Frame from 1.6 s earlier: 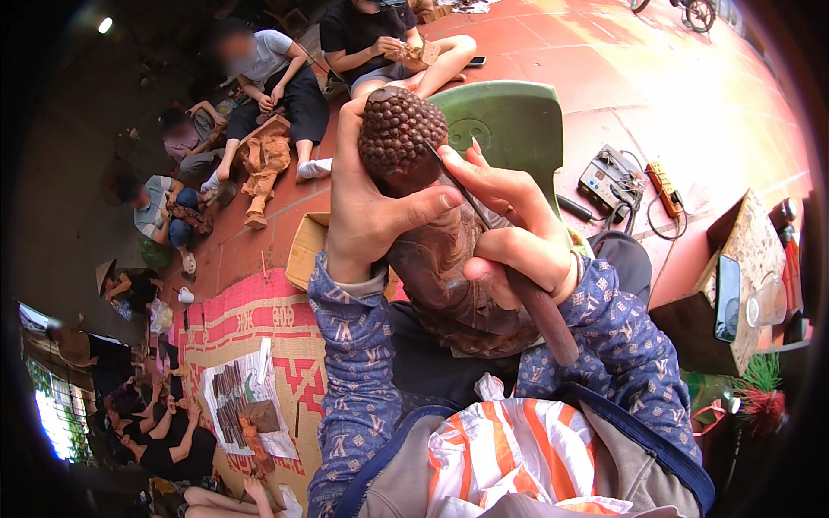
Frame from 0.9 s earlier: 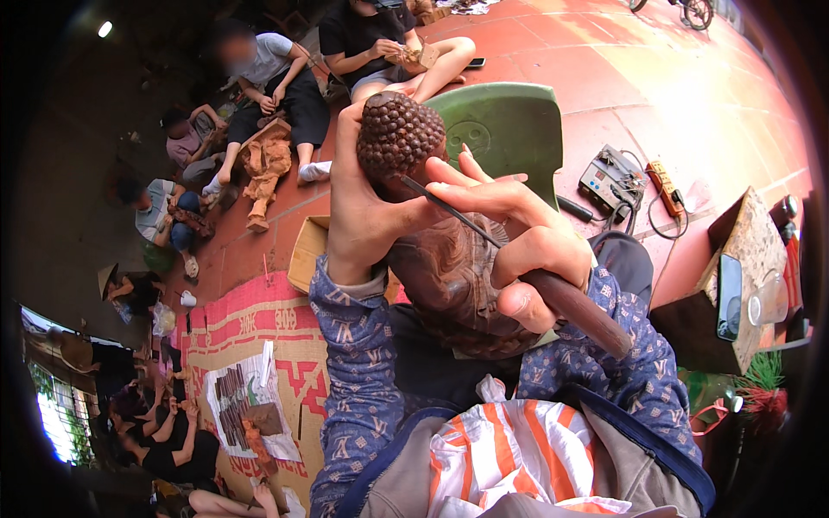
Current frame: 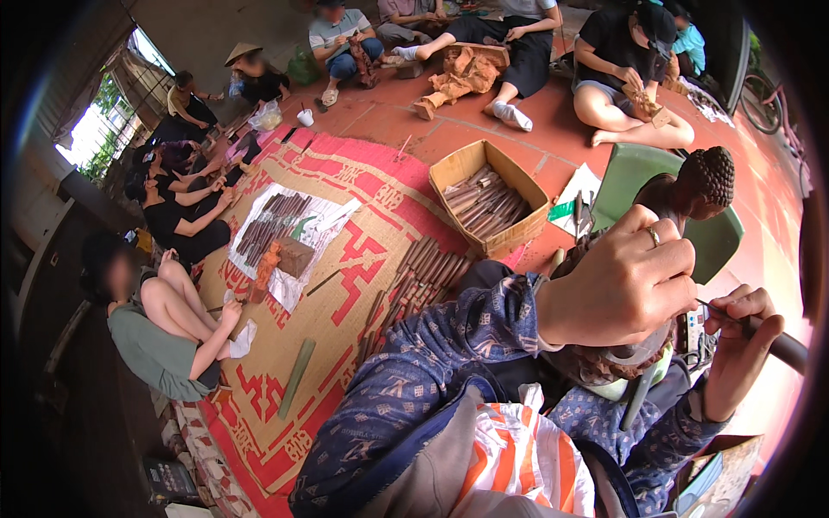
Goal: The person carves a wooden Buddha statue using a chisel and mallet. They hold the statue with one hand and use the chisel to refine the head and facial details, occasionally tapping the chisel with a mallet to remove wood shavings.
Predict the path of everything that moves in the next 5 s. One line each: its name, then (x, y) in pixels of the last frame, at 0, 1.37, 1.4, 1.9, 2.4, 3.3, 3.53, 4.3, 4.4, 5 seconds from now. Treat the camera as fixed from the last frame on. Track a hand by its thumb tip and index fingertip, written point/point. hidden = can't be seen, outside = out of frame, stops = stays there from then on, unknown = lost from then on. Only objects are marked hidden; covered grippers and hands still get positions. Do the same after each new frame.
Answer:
wooden Buddha statue: (654, 214) (655, 272) stops
wood-handled chisel: (751, 326) (775, 245) (775, 246) (775, 246) (777, 250) (774, 223) (774, 251) (765, 244) (765, 247) (778, 251)
left hand: (680, 310)/(682, 292) (668, 241)/(678, 174) (668, 240)/(679, 174) (668, 240)/(681, 172) stops
right hand: (776, 321)/(732, 313) (757, 226)/(752, 229) (757, 226)/(752, 229) (750, 229)/(750, 233) (751, 236)/(755, 242) (752, 214)/(747, 204) (747, 229)/(753, 222) (740, 224)/(751, 228) (742, 225)/(752, 227) (752, 230)/(756, 215)

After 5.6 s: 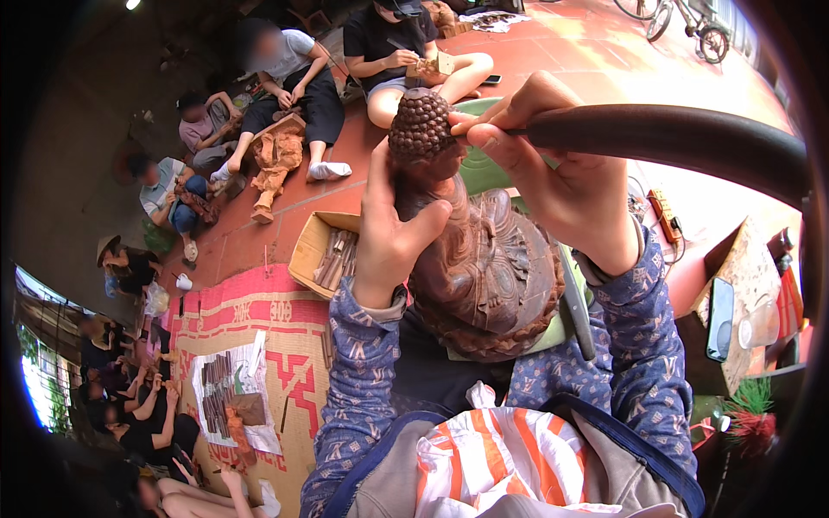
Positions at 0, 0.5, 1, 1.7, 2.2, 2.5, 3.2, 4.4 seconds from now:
wooden Buddha statue: (462, 236) (462, 237) (461, 233) (463, 232) (461, 234) (463, 233) (461, 230) (453, 207)
wood-handled chisel: (541, 129) (585, 122) (562, 178) (548, 172) (557, 144) (546, 151) (537, 105) (570, 261)
left hand: (448, 199)/(417, 127) (447, 199)/(420, 128) (448, 201)/(419, 130) (447, 200)/(419, 129) (446, 199)/(417, 128) (446, 198)/(417, 127) (447, 195)/(417, 123) (472, 265)/(452, 241)
right hand: (482, 138)/(492, 134) (508, 149)/(527, 143) (491, 160)/(517, 163) (477, 154)/(507, 163) (490, 142)/(515, 144) (480, 145)/(504, 148) (482, 118)/(495, 115) (493, 279)/(516, 258)

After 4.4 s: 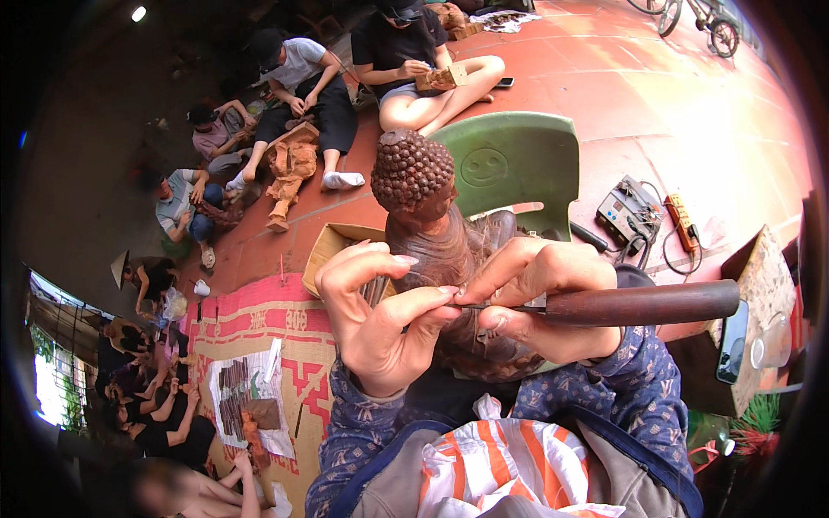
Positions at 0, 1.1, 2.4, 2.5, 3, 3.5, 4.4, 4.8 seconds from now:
wooden Buddha statue: (447, 246) (458, 260) (469, 261) (469, 262) (465, 267) (470, 255) (462, 263) (462, 263)
wood-handled chisel: (563, 308) (526, 284) (548, 279) (547, 280) (566, 260) (631, 224) (546, 397) (565, 357)
dark wooden mallet bar: (587, 334) (587, 334) (587, 334) (587, 334) (587, 334) (587, 334) (589, 327) (606, 293)
left hand: (466, 305)/(445, 283) (488, 244)/(424, 135) (487, 248)/(427, 150) (485, 246)/(426, 150) (497, 232)/(427, 149) (489, 268)/(404, 128) (573, 437)/(608, 428) (584, 396)/(606, 387)
right hand: (482, 326)/(507, 304) (511, 324)/(501, 298) (532, 307)/(540, 298) (522, 307)/(538, 298) (531, 284)/(557, 261) (619, 323)/(592, 245) (569, 308)/(589, 269) (579, 342)/(589, 289)

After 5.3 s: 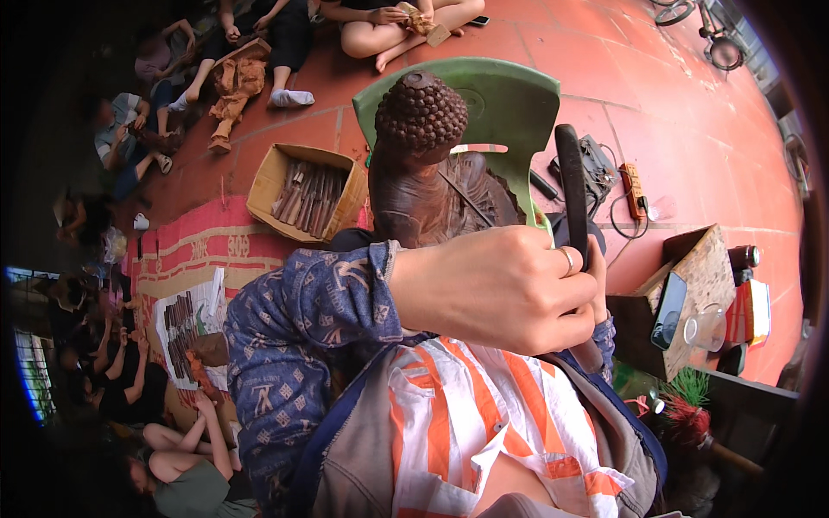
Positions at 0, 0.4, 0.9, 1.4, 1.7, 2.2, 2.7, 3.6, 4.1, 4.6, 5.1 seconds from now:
wood-handled chisel: (525, 278) (524, 270) (476, 276) (397, 248) (390, 247) (391, 251) (410, 277) (407, 275) (416, 283) (420, 289) (403, 282)
dark wooden mallet bar: (574, 207) (645, 264) (616, 269) (479, 373) (461, 369) (449, 360) (475, 406) (473, 408) (476, 412) (483, 417) (473, 416)
left hand: (550, 315)/(567, 302) (539, 317)/(564, 310) (491, 376)/(482, 336) (408, 331)/(396, 303) (401, 328)/(393, 305) (397, 338)/(392, 311) (431, 365)/(408, 339) (422, 365)/(406, 341) (437, 373)/(411, 350) (411, 385)/(420, 357) (424, 373)/(400, 348)
right hand: (561, 255)/(572, 243) (592, 266)/(601, 259) (555, 293)/(570, 273) (504, 370)/(491, 345) (476, 379)/(466, 349) (470, 372)/(451, 342) (503, 401)/(464, 375) (504, 410)/(464, 381) (505, 414)/(462, 384) (507, 416)/(464, 395) (499, 414)/(453, 394)

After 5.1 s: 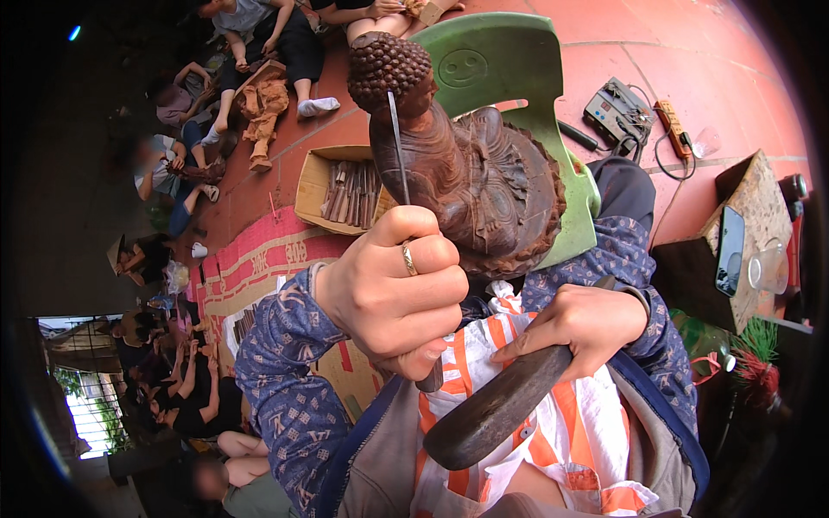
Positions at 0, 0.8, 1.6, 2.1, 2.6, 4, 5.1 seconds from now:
wood-handled chisel: (412, 240) (409, 245) (270, 287) (543, 241) (517, 187) (518, 187) (530, 199)
dark wooden mallet bar: (521, 385) (505, 394) (572, 349) (678, 279) (626, 242) (633, 249) (697, 294)
left hand: (444, 334)/(420, 309) (438, 346)/(410, 318) (338, 482)/(340, 314) (570, 281)/(600, 264) (553, 235)/(573, 203) (555, 261)/(578, 211) (573, 308)/(572, 235)
right hand: (550, 382)/(497, 361) (534, 395)/(479, 365) (576, 366)/(540, 323) (634, 225)/(666, 212) (581, 186)/(604, 189) (584, 192)/(606, 196) (665, 198)/(684, 221)

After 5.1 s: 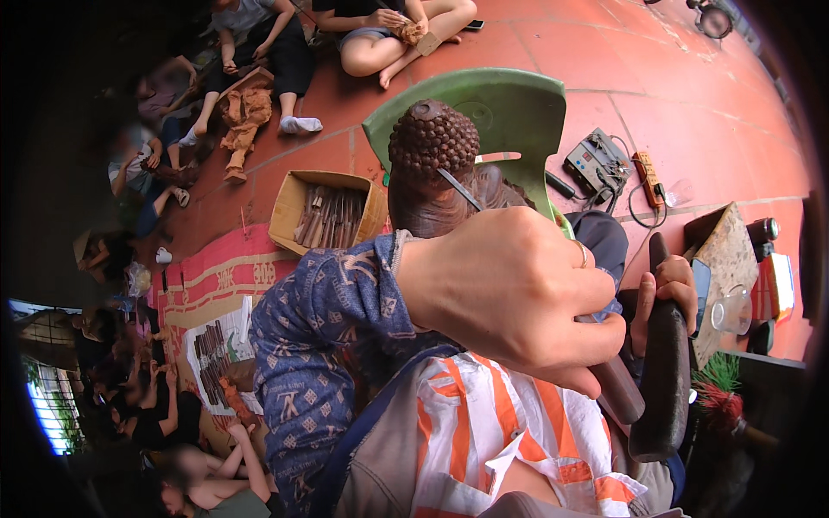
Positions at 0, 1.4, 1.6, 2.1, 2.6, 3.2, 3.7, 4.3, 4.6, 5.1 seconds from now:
wood-handled chisel: (544, 285) (506, 296) (497, 295) (476, 321) (506, 279) (500, 310) (481, 333) (494, 318) (529, 319) (530, 301)
dark wooden mallet bar: (666, 350) (667, 371) (655, 374) (636, 418) (650, 411) (645, 401) (654, 431) (647, 425) (666, 407) (668, 389)
left hand: (572, 377)/(579, 321) (554, 398)/(502, 348) (549, 395)/(499, 342) (514, 422)/(477, 350) (586, 367)/(544, 314) (560, 417)/(505, 346) (516, 458)/(485, 354) (556, 415)/(499, 350) (544, 412)/(536, 353) (562, 407)/(542, 332)
right hand: (645, 267)/(660, 289) (637, 284)/(656, 300) (628, 294)/(649, 312) (674, 318)/(681, 356) (684, 309)/(691, 343) (673, 303)/(681, 336) (678, 332)/(693, 364) (699, 312)/(701, 351) (689, 299)/(695, 333) (676, 287)/(686, 317)

